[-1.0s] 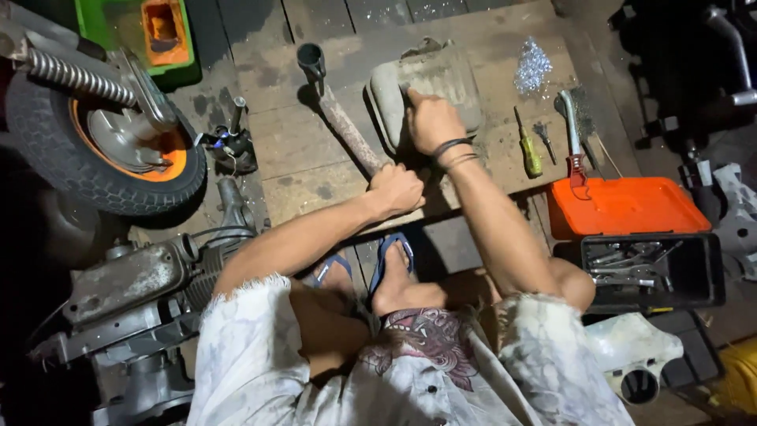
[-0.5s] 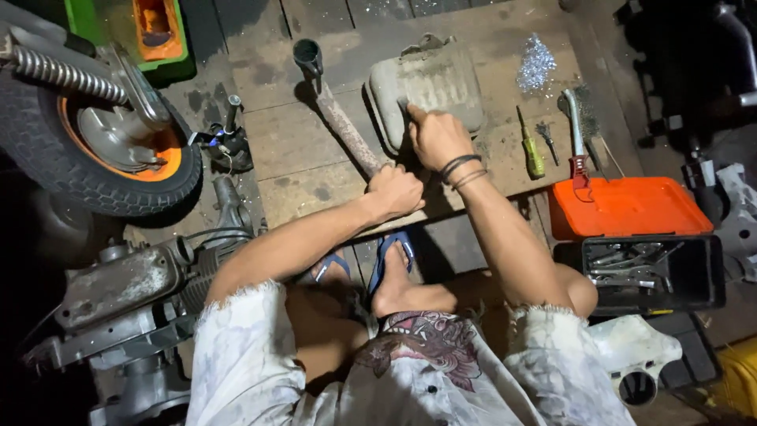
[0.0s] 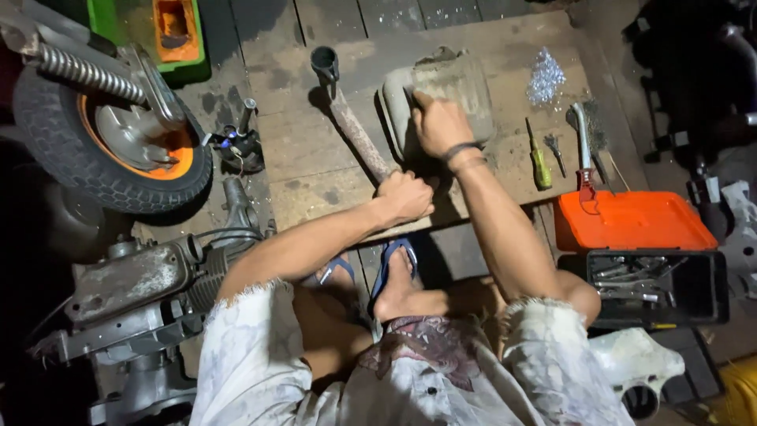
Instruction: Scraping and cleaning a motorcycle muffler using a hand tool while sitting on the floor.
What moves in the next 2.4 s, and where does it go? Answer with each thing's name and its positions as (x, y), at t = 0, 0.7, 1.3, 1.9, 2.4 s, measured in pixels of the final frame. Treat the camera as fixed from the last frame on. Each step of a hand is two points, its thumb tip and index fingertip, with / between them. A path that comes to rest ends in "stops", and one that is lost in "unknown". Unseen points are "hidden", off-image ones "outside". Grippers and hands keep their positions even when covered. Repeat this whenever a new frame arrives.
small gray piece of sandpaper: (410, 91) (412, 81) (413, 77) (410, 110) (408, 87)
right hand: (419, 113)/(417, 97) (428, 108)/(416, 91) (429, 104)/(427, 99) (420, 140)/(418, 118) (417, 109)/(415, 94)

